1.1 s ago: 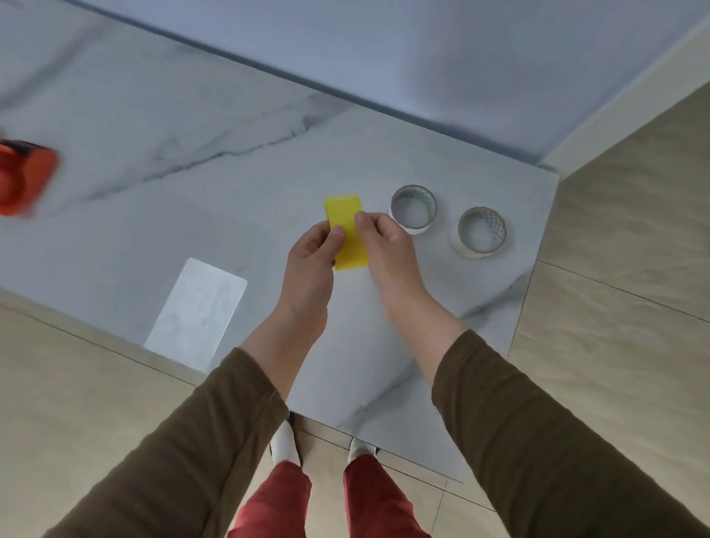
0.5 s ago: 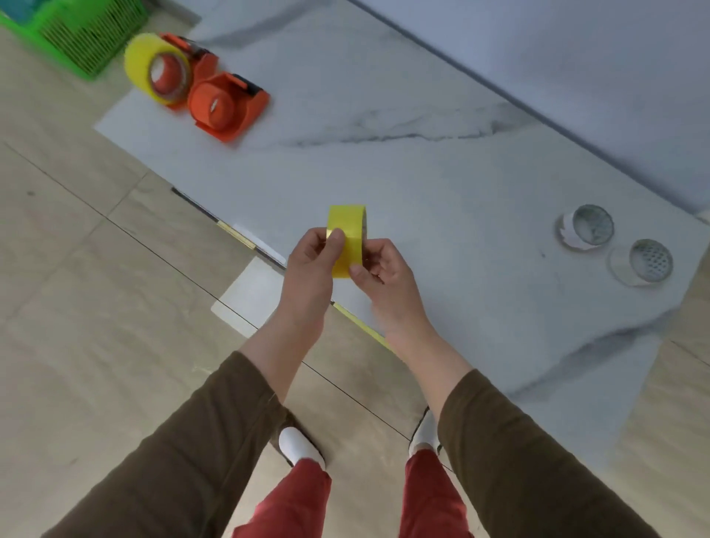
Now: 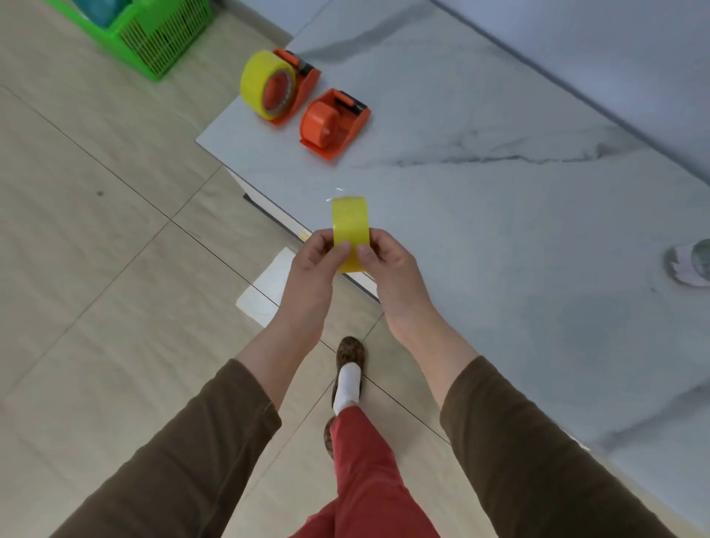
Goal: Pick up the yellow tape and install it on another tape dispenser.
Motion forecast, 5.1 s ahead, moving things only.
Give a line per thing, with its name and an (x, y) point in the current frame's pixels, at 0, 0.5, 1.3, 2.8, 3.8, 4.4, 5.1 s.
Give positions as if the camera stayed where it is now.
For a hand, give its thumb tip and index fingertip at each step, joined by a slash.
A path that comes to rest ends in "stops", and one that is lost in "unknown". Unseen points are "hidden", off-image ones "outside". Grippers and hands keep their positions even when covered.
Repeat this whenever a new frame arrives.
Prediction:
yellow tape roll: (351, 234) (261, 146) (300, 68) (336, 98) (341, 99) (349, 109) (340, 90)
orange tape dispenser: (334, 123) (334, 123) (334, 123) (336, 108) (355, 102) (363, 104) (361, 100)
left hand: (349, 245)/(356, 242) (256, 149)/(265, 153) (285, 28)/(295, 47) (326, 86)/(332, 94) (350, 83)/(347, 106) (349, 99)/(356, 104) (338, 104)/(360, 89)
right hand: (360, 250)/(350, 240) (267, 143)/(266, 156) (340, 63)/(318, 63) (348, 105)/(335, 87) (358, 92)/(364, 92) (382, 94)/(382, 93) (412, 79)/(412, 86)

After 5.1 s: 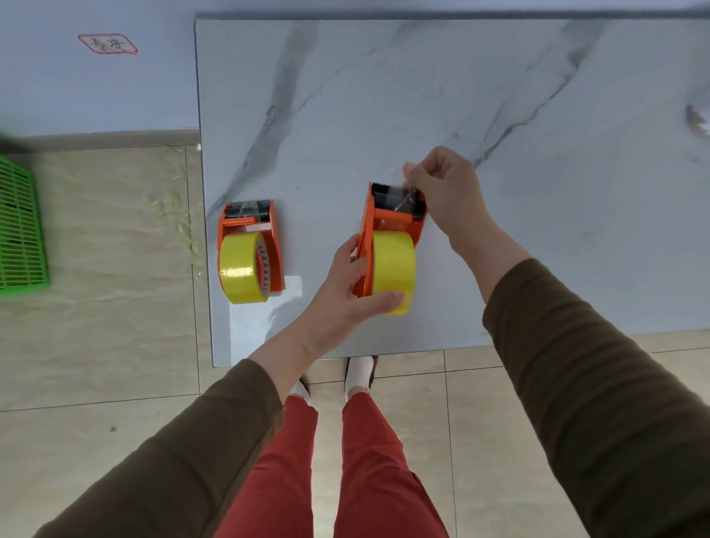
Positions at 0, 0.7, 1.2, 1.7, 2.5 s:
yellow tape roll: (393, 272) (362, 243) (330, 255) (324, 236) (326, 264)
orange tape dispenser: (389, 238) (376, 229) (334, 252) (329, 237) (327, 246)
left hand: (410, 293)/(413, 255) (361, 246)/(370, 239) (326, 238)/(327, 241) (320, 213)/(332, 227) (332, 265)/(330, 246)
right hand: (407, 165)/(422, 180) (395, 175)/(360, 186) (355, 220)/(318, 238) (347, 207)/(330, 226) (333, 248)/(330, 240)

